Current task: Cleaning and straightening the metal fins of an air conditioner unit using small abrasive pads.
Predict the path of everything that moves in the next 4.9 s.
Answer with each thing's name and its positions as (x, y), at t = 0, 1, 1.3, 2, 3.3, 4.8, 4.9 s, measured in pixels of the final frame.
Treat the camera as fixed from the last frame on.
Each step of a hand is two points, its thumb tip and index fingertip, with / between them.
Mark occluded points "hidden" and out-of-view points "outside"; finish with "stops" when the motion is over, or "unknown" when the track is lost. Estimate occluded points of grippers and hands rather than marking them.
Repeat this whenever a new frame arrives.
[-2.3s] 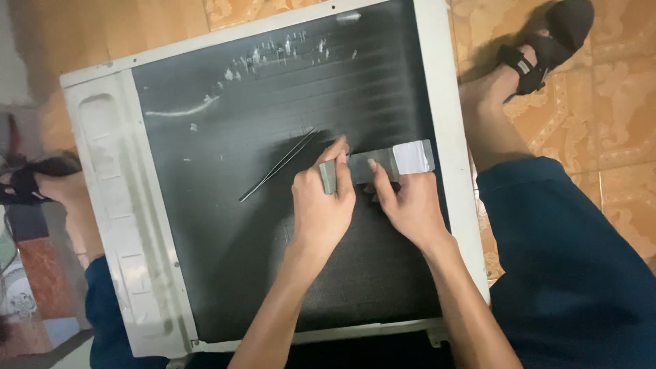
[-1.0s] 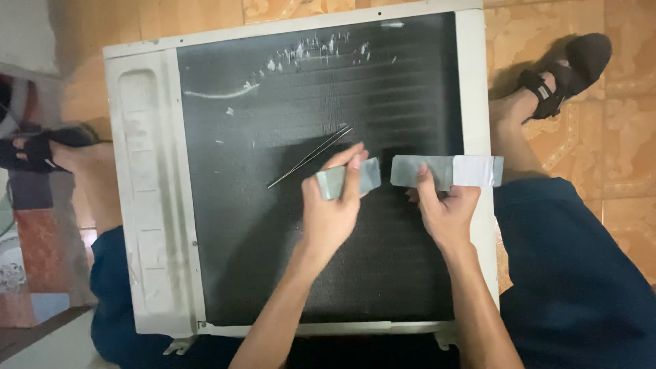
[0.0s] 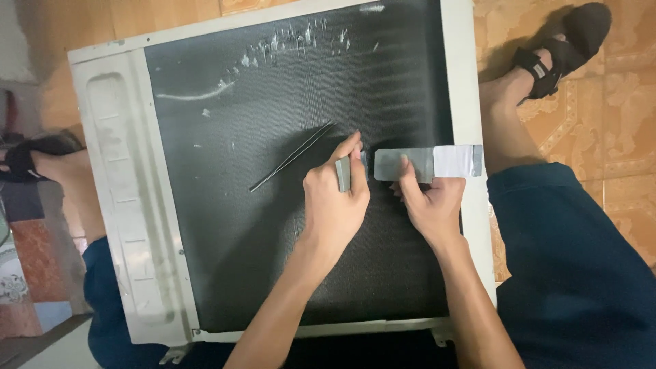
plain grey metal strip: (348, 172) (350, 170) (349, 171) (226, 184) (228, 229) (237, 250) (239, 250)
grey metal strip with white label: (428, 163) (400, 163) (407, 166) (581, 204) (355, 206) stops
left hand: (353, 155)/(359, 136) (360, 154)/(364, 135) (361, 154)/(368, 136) (246, 158)/(232, 112) (208, 239)/(207, 190) (249, 243)/(229, 210) (250, 244)/(231, 210)
right hand: (406, 155)/(399, 188) (384, 172)/(391, 170) (385, 161)/(401, 199) (547, 183)/(558, 172) (396, 196)/(392, 181) (387, 194)/(423, 165) (387, 196)/(424, 167)

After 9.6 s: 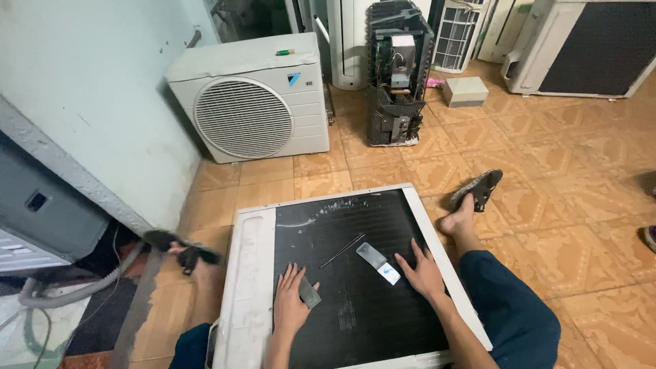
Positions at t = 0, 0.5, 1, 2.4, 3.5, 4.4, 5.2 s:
right hand: (397, 257)/(414, 242) (397, 256)/(413, 241) (396, 257)/(413, 241) (397, 257)/(413, 242) (400, 256)/(403, 240) (397, 257)/(410, 242) (398, 261)/(398, 247)

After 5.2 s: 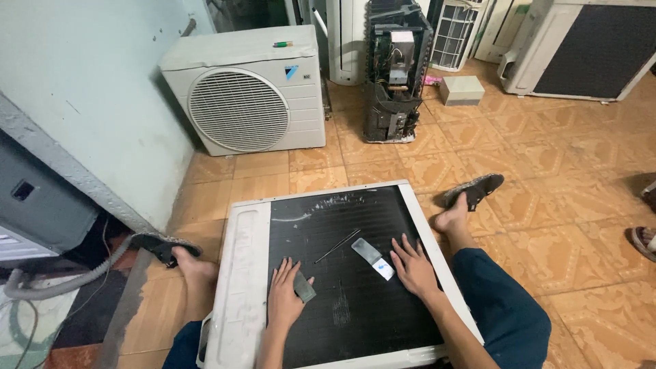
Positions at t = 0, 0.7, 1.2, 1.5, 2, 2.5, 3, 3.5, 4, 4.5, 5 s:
plain grey metal strip: (303, 287) (304, 288) (302, 287) (303, 288) (303, 290) (303, 290) (303, 290) (304, 288) (304, 287) (280, 286) (266, 278)
grey metal strip with white label: (372, 258) (378, 247) (391, 243) (409, 233) (404, 237) (404, 234) (427, 245) (420, 264) (417, 265) (412, 263) (398, 256)
left hand: (312, 281)/(298, 265) (312, 281)/(298, 264) (311, 281)/(297, 265) (311, 283)/(296, 265) (311, 284)/(296, 266) (311, 284)/(297, 267) (312, 284)/(297, 267) (313, 282)/(298, 265) (312, 281)/(298, 264) (287, 273)/(288, 257) (266, 268)/(274, 261)
right hand: (392, 256)/(393, 242) (388, 261)/(391, 248) (408, 249)/(412, 260) (427, 241)/(415, 249) (410, 247)/(404, 246) (409, 252)/(406, 247) (405, 258)/(412, 244) (399, 257)/(402, 270) (400, 258)/(407, 276) (395, 257)/(404, 275) (381, 248)/(387, 265)

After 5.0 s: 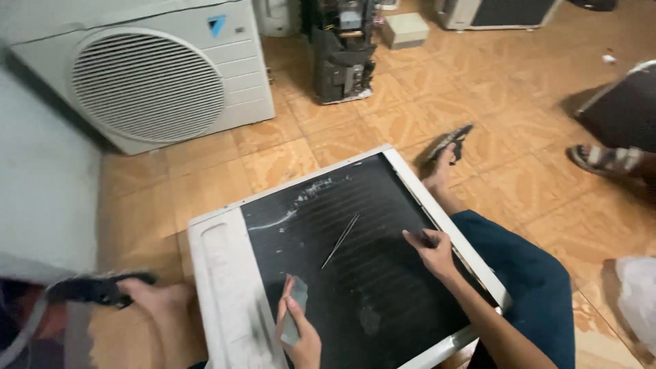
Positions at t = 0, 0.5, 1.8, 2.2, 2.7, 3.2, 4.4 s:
plain grey metal strip: (294, 311) (295, 309) (297, 310) (296, 312) (299, 312) (301, 310) (270, 267)
grey metal strip with white label: (427, 239) (435, 240) (375, 263) (363, 251) (380, 233) (399, 252) (399, 268)
metal tweezers: (340, 241) (340, 241) (340, 241) (339, 266) (353, 224) (386, 207) (386, 207)
left hand: (291, 300)/(295, 286) (293, 301)/(290, 287) (317, 300)/(299, 293) (314, 302)/(297, 294) (316, 301)/(300, 293) (326, 303)/(302, 292) (295, 267)/(273, 251)
right hand: (407, 235)/(419, 252) (415, 237)/(420, 252) (393, 266)/(374, 243) (382, 248)/(359, 235) (395, 237)/(386, 223) (400, 273)/(406, 240) (395, 265)/(409, 274)

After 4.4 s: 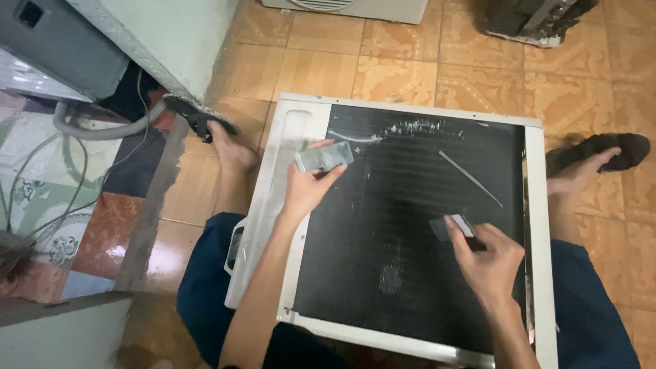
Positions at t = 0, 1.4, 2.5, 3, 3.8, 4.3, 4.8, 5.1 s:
plain grey metal strip: (324, 157) (329, 176) (348, 178) (342, 176) (350, 138) (355, 138) (370, 144) (372, 147)
grey metal strip with white label: (452, 228) (480, 204) stops
left hand: (347, 169)/(334, 142) (337, 190)/(339, 169) (353, 190)/(354, 167) (349, 194)/(349, 168) (361, 158)/(358, 125) (365, 157)/(360, 125) (377, 162)/(371, 133) (378, 164)/(371, 135)
right hand: (450, 222)/(458, 239) (472, 203)/(470, 205) (472, 200)/(471, 199) (474, 202)/(472, 203) stops

